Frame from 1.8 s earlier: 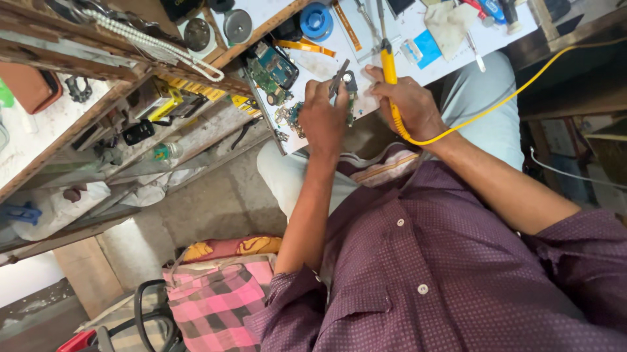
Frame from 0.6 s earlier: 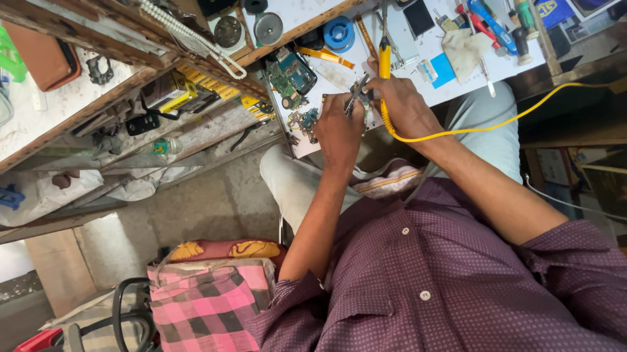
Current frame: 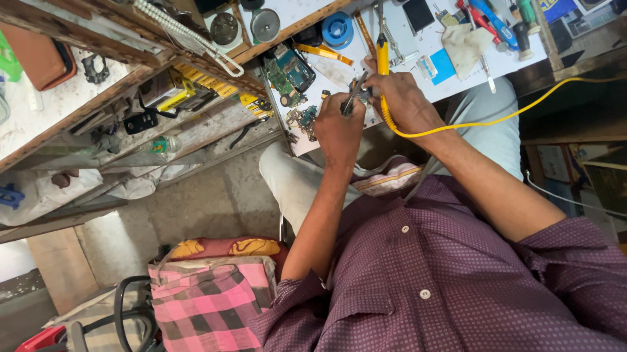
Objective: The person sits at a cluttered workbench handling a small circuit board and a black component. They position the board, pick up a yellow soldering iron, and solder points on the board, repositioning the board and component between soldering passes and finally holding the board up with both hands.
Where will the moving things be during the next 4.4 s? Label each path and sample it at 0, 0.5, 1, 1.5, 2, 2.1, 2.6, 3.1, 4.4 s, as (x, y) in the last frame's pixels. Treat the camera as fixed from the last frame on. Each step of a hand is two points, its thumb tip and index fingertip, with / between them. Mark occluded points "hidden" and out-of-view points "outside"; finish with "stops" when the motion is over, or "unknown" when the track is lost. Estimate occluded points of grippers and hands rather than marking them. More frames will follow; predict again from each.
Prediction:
yellow soldering iron: (383, 56) (384, 57) (384, 57) (385, 57) (388, 57) (393, 60) (470, 77) (505, 67) (483, 76)
metal tweezers: (353, 94) (349, 98) (355, 106) (354, 109) (342, 111) (328, 104) (305, 92) (312, 79) (326, 72)
small green circuit board: (364, 101) (363, 100) (358, 110) (356, 111) (356, 111) (354, 117) stops
left hand: (356, 100)/(349, 97) (354, 103)/(347, 100) (363, 119)/(343, 105) (364, 121)/(344, 107) (351, 115)/(335, 109) (333, 111)/(331, 113) (310, 92)/(314, 85) (316, 76)/(319, 75) (329, 70)/(324, 66)
right hand: (375, 102)/(370, 85) (372, 101)/(372, 83) (372, 101)/(372, 82) (372, 100)/(372, 82) (375, 95)/(374, 79) (388, 99)/(379, 78) (469, 85)/(469, 68) (533, 70)/(515, 71) (505, 78)/(495, 79)

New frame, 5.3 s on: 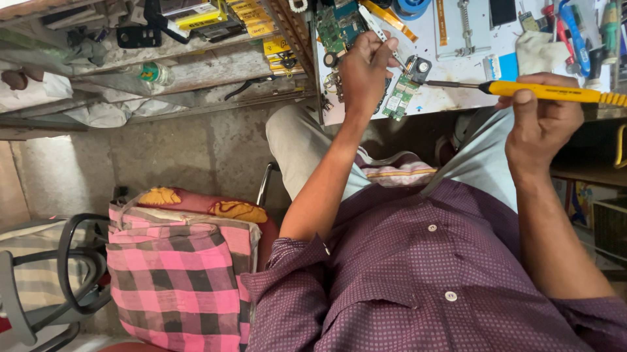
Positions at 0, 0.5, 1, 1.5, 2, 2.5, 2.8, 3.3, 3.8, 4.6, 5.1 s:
yellow soldering iron: (514, 90) (496, 100) (486, 103) (484, 106) (481, 106) (478, 106) (475, 105) (471, 107) (470, 112) (474, 121) (516, 109)
right hand: (522, 87)/(526, 84) (490, 95)/(499, 95) (472, 101)/(484, 97) (472, 102)/(483, 100) (469, 105)/(482, 99) (465, 105)/(478, 100) (464, 103)/(474, 99) (454, 105)/(464, 101) (452, 109)/(464, 105) (460, 118)/(469, 114) (508, 103)/(516, 103)

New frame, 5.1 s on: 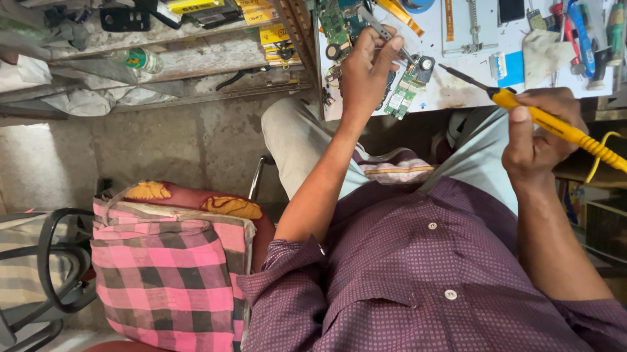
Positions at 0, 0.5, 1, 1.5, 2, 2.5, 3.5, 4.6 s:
yellow soldering iron: (525, 110) (550, 111) (564, 111) (570, 115) (581, 112) (607, 114) (578, 108) (559, 113)
metal tweezers: (387, 36) (409, 5) (414, 41) stops
black speaker component: (421, 67) (421, 67) (421, 67) (431, 63) (437, 45) (420, 120) (501, 113) (495, 118)
left hand: (398, 40)/(395, 35) (403, 30)/(403, 16) (423, 67)/(415, 45) (428, 71)/(429, 50) (441, 49)/(440, 30) (428, 126)/(433, 109) (493, 134)/(506, 92) (498, 126)/(509, 93)
right hand: (518, 104)/(525, 103) (548, 108)/(554, 104) (566, 106)/(569, 104) (570, 112)/(575, 107) (571, 114)/(581, 105) (602, 114)/(611, 104) (517, 125)/(552, 119) (508, 125)/(533, 125)

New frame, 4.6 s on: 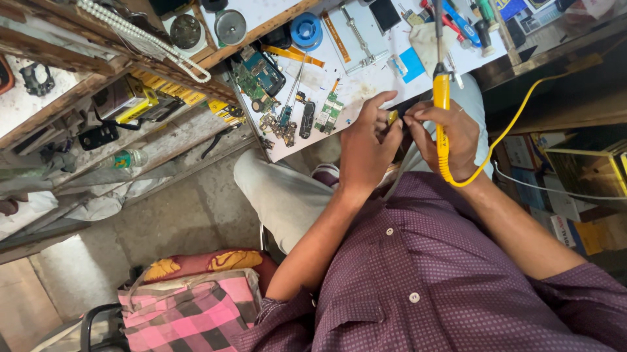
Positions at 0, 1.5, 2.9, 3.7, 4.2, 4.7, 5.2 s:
yellow soldering iron: (442, 96) (448, 98) (491, 118) (468, 122) (488, 103) (451, 98) (434, 89)
black speaker component: (394, 117) (400, 136) (390, 125) (390, 123) (351, 130) (311, 94) hidden
left hand: (399, 123)/(393, 94) (413, 141)/(402, 126) (384, 121)/(388, 119) (386, 121)/(390, 118) (354, 126)/(358, 124) (317, 95)/(315, 91) (324, 94)/(325, 92)
right hand: (410, 118)/(423, 114) (416, 123)/(433, 116) (493, 113)/(492, 111) (469, 117)/(467, 115) (500, 97)/(498, 95) (436, 100)/(452, 91) (420, 94)/(435, 85)

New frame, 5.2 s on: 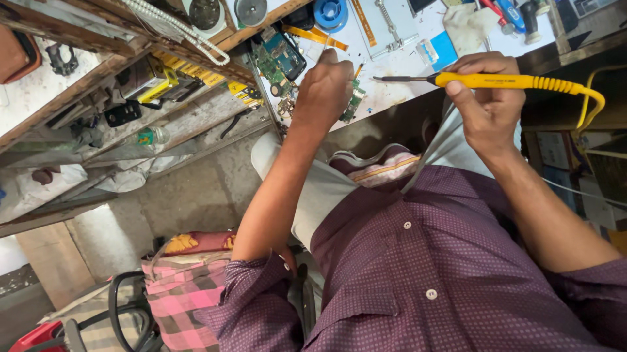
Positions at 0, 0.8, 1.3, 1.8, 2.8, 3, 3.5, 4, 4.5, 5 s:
yellow soldering iron: (466, 80) (445, 80) (439, 79) (439, 81) (433, 75) (427, 66) (413, 42) (464, 41) (468, 49) (478, 52)
left hand: (346, 80)/(346, 78) (348, 83)/(350, 76) (347, 78)/(352, 74) (346, 80)/(352, 76) (347, 77)/(348, 78) (347, 77)/(348, 79) (347, 78)/(351, 74) (346, 79)/(349, 77) (347, 80)/(349, 76) (347, 90)/(351, 56)
right hand: (450, 85)/(467, 75) (429, 86)/(441, 75) (421, 86)/(433, 71) (421, 86)/(431, 74) (415, 82)/(428, 73) (408, 73)/(421, 63) (393, 62)/(402, 50) (446, 47)/(458, 39) (450, 53)/(463, 43) (460, 59)/(473, 47)

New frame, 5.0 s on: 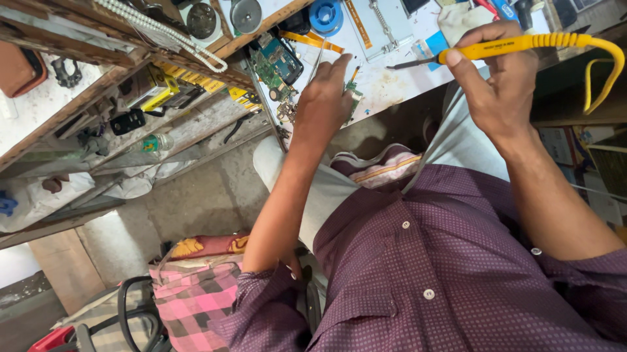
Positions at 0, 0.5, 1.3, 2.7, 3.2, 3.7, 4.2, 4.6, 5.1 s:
yellow soldering iron: (470, 52) (466, 75) (463, 86) (390, 60) (385, 61) (423, 81) (469, 83) (465, 83) (464, 80)
black speaker component: hidden (342, 78) (338, 72) (341, 72) (340, 71) (344, 71) (347, 70) stops
left hand: (344, 93)/(346, 59) (346, 88)/(340, 64) (343, 86)/(340, 76) (351, 88)/(350, 76) (346, 86)/(345, 77) (348, 86)/(347, 78) (341, 93)/(349, 78) (340, 85)/(348, 74) (336, 85)/(349, 73)
right hand: (453, 58)/(466, 47) (448, 80)/(462, 70) (443, 86)/(455, 73) (354, 82)/(368, 72) (355, 80)/(365, 73) (403, 95)/(406, 73) (449, 86)/(463, 75) stops

